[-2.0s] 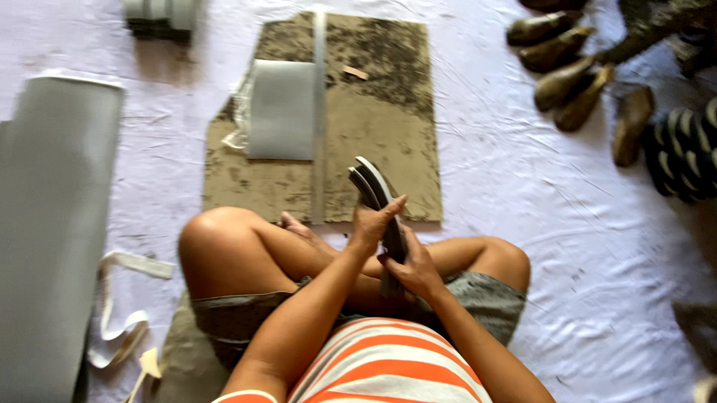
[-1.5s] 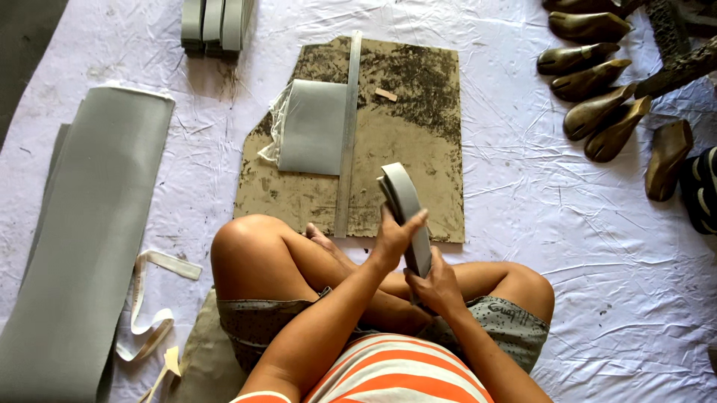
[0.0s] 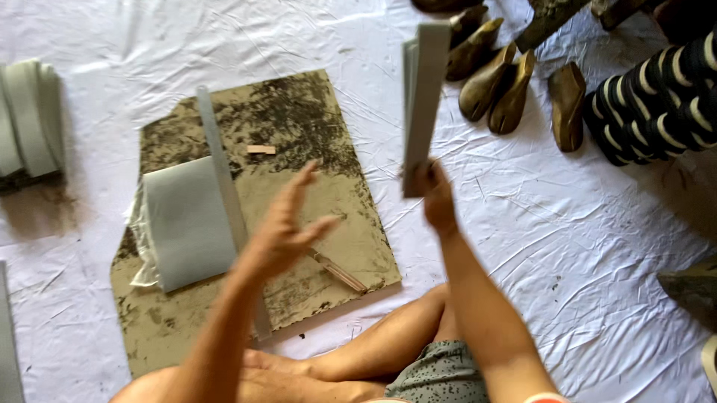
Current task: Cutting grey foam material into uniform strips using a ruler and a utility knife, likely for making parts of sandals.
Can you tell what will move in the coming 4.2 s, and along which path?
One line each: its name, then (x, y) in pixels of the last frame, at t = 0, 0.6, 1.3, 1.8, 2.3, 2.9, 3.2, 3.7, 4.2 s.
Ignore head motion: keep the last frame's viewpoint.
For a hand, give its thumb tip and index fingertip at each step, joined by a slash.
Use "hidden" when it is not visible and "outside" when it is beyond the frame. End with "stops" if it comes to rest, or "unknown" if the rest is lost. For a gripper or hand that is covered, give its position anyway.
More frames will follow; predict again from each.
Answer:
bundle of grey foam strips: (423, 110) (430, 153) (437, 157) stops
folded grey foam sheet: (188, 222) (194, 217) (207, 217) (222, 205) (253, 202) (260, 202) (260, 204) (290, 197) (301, 185)
long steel ruler: (232, 210) (232, 210) (232, 210) (229, 208) (219, 209) (230, 185) (230, 185) (230, 185) (309, 182)
utility knife: (336, 270) (336, 270) (280, 300) (264, 284) (287, 289) (286, 137) (290, 128) (364, 180) (373, 196)
small tan spacer piece: (261, 149) (261, 149) (261, 149) (261, 149) (261, 149) (275, 141) (282, 136) (343, 181) (355, 201)
left hand: (337, 220)/(310, 157) (185, 237)/(154, 231) (188, 220)/(163, 217) (204, 215)/(183, 213) (238, 224)/(211, 212) (241, 223)/(216, 208) (241, 226)/(215, 210) (271, 228)/(251, 202) (327, 225)/(284, 192)
right hand: (417, 170)/(410, 167) (422, 185)/(445, 182) (269, 311)/(289, 299) (274, 302)/(282, 271) (280, 300)/(283, 290) (288, 149)/(291, 136) (290, 150)/(295, 143) (360, 189)/(361, 185) (365, 203)/(364, 199)

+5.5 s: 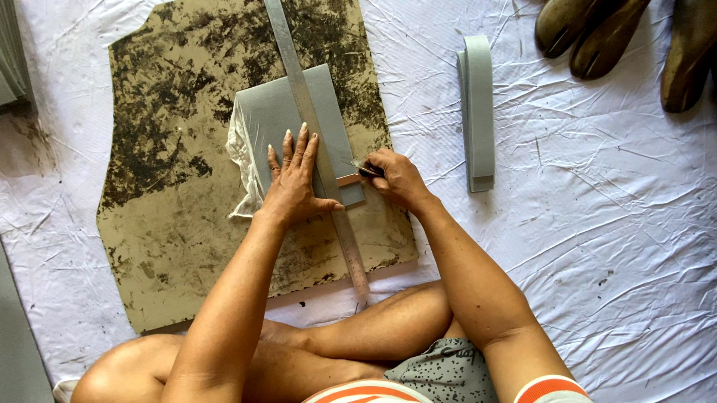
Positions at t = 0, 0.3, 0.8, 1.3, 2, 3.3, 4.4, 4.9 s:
utility knife: (370, 170) (369, 170) (364, 86) (346, 75) (345, 76) (374, 174) (392, 119) (315, 89)
small tan spacer piece: (350, 179) (349, 180) (338, 95) (325, 90) (325, 90) (352, 186) (366, 152) (363, 152)
right hand: (364, 178)/(365, 170) (365, 178)/(364, 171) (354, 97)/(352, 91) (339, 84)/(339, 80) (340, 85)/(340, 82) (375, 182)/(367, 178) (384, 148)/(385, 136) (320, 100)/(317, 64)

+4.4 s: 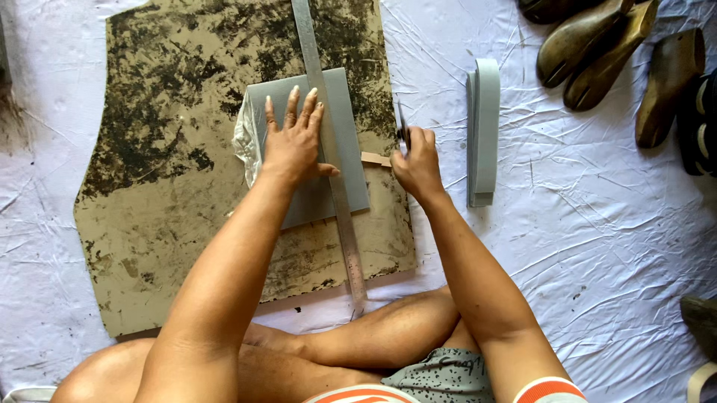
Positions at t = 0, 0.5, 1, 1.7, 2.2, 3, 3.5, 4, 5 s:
long steel ruler: (328, 143) (328, 143) (328, 143) (328, 143) (327, 153) (313, 158) (311, 156) (311, 158) (311, 149)
utility knife: (403, 129) (331, 91) (345, 202) (391, 178) (408, 155) (347, 82) (339, 82) (341, 85) (360, 185)
small tan spacer piece: (375, 159) (374, 160) (374, 160) (379, 160) (382, 159) (326, 95) (320, 95) (322, 97) (340, 196)
grey foam strip: hidden hidden (348, 138) (374, 114) (419, 115) stops
left hand: (338, 174)/(322, 105) (335, 190)/(323, 107) (335, 179)/(321, 108) (340, 193)/(322, 112) (336, 199)/(321, 116) (324, 206)/(307, 119) (323, 208)/(307, 119) (323, 209)/(307, 121) (316, 205)/(306, 116)
right hand: (393, 157)/(396, 145) (335, 103)/(335, 66) (353, 216)/(348, 176) (385, 183)/(389, 183) (404, 166)/(415, 150) (336, 93)/(337, 89) (332, 90)/(332, 88) (333, 94)/(333, 92) (354, 191)/(356, 187)

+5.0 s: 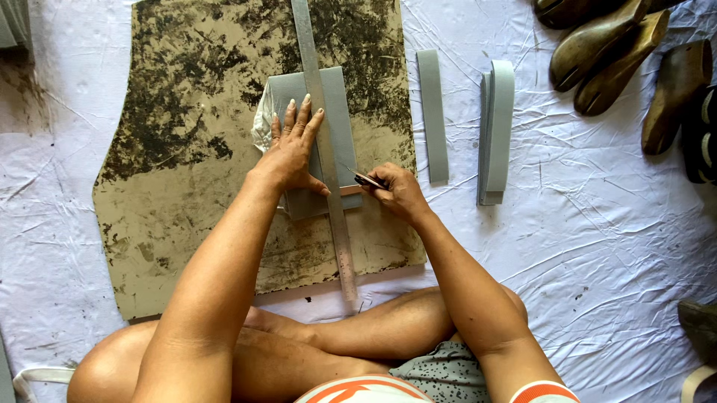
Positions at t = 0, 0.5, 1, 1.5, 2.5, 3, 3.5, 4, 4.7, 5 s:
long steel ruler: (325, 143) (324, 142) (324, 142) (324, 142) (324, 148) (324, 148) (324, 148) (324, 148) (320, 154) (309, 156)
utility knife: (371, 180) (369, 179) (368, 180) (360, 83) (381, 74) (323, 90) (339, 213) (364, 169) (425, 101) (386, 71)
small tan spacer piece: (352, 190) (351, 189) (351, 190) (341, 95) (359, 73) stops
grey foam strip: hidden hidden hidden hidden hidden hidden (339, 141) (340, 141) (432, 101) (435, 107)
left hand: (327, 198)/(322, 110) (327, 199)/(320, 110) (329, 198)/(321, 110) (330, 200)/(318, 109) (332, 201)/(318, 112) (320, 172)/(319, 110) (325, 179)/(317, 110) (329, 197)/(317, 111) (326, 201)/(319, 118) (315, 208)/(308, 123)
right hand: (365, 186)/(367, 182) (365, 188)/(366, 183) (365, 188)/(366, 183) (354, 92)/(356, 89) (358, 84)/(361, 84) (326, 108)/(327, 74) (346, 230)/(343, 190) (359, 170)/(371, 166) (407, 113)/(428, 108) (371, 87)/(388, 71)

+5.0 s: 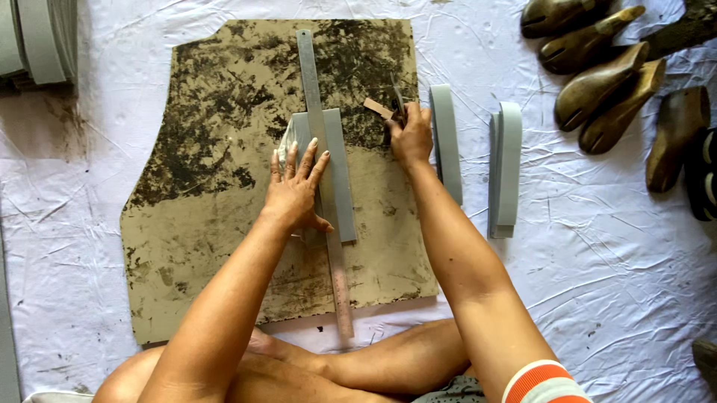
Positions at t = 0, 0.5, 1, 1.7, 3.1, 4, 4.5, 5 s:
utility knife: (400, 107) (385, 98) (354, 113) (351, 112) (365, 213) (365, 213) (371, 150) (355, 122)
small tan spacer piece: (378, 109) (369, 113) (335, 122) (332, 121) (346, 220) (344, 222) (348, 157) (333, 131)
right hand: (385, 121)/(401, 108) (378, 120)/(388, 107) (349, 122)/(347, 118) (346, 121)/(345, 118) (364, 221)/(363, 217) (359, 220)/(363, 215) (363, 163)/(363, 161) (347, 129)/(347, 127)

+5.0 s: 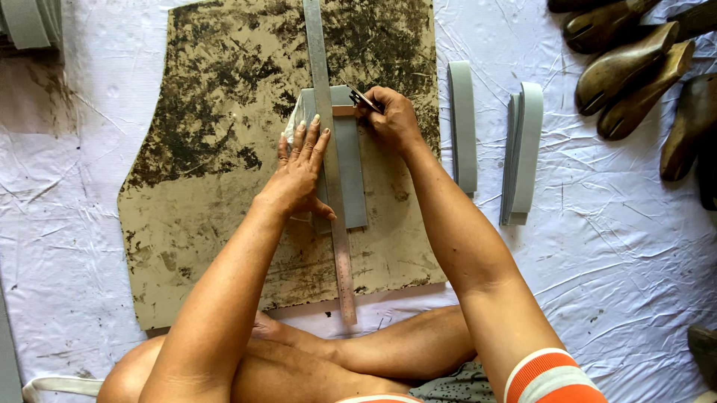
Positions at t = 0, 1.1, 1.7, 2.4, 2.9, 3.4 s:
utility knife: (366, 102) (331, 113) (360, 278) (359, 206) (357, 294) (358, 288)
small tan spacer piece: (345, 111) (363, 97) stops
grey foam strip: hidden hidden (348, 157) (327, 178) (295, 156) (299, 157)
right hand: (358, 108)/(358, 106) (332, 136)/(334, 96) (365, 309)/(363, 269) (338, 228)/(342, 231) (348, 302)/(364, 293) (345, 307)/(358, 308)

